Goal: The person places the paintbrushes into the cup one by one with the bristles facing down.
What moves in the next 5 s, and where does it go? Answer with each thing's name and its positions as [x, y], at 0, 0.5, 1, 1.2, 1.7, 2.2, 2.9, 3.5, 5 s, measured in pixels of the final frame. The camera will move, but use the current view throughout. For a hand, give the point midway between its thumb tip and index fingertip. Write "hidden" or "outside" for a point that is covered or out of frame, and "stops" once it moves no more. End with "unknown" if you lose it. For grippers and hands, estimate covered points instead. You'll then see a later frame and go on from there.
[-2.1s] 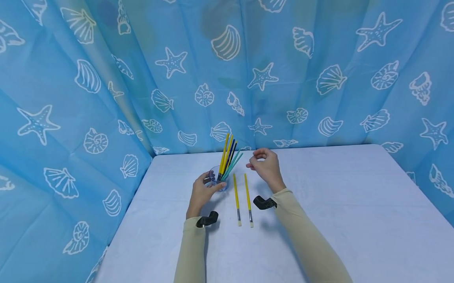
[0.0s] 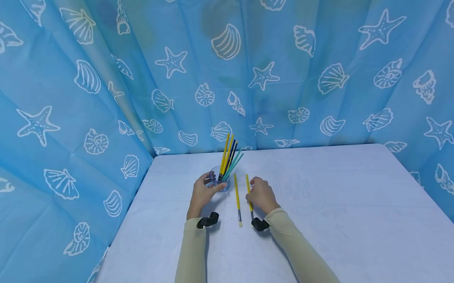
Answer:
yellow paintbrush: [250, 200] [253, 198] [256, 198] [258, 197] [261, 189] [262, 178] [258, 166] [252, 158] [234, 162]
right hand: [251, 189] [253, 194] [256, 194] [258, 190] [264, 177] [267, 168] [264, 160] [257, 153] [238, 158]

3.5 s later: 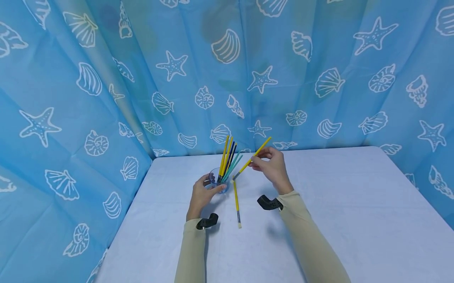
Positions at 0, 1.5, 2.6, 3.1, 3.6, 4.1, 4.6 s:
yellow paintbrush: [250, 160] [233, 163] [231, 167] stops
right hand: [256, 154] [237, 160] [250, 162] [252, 172] [248, 181] [242, 188] [238, 194]

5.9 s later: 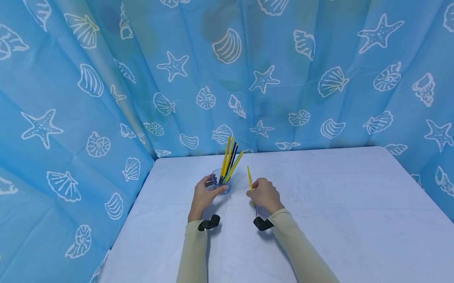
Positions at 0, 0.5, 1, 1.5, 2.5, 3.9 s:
yellow paintbrush: [253, 193] [258, 179] [259, 172] [259, 167] [242, 159] [235, 168]
right hand: [253, 190] [260, 174] [262, 169] [260, 166] [243, 158] [240, 160]

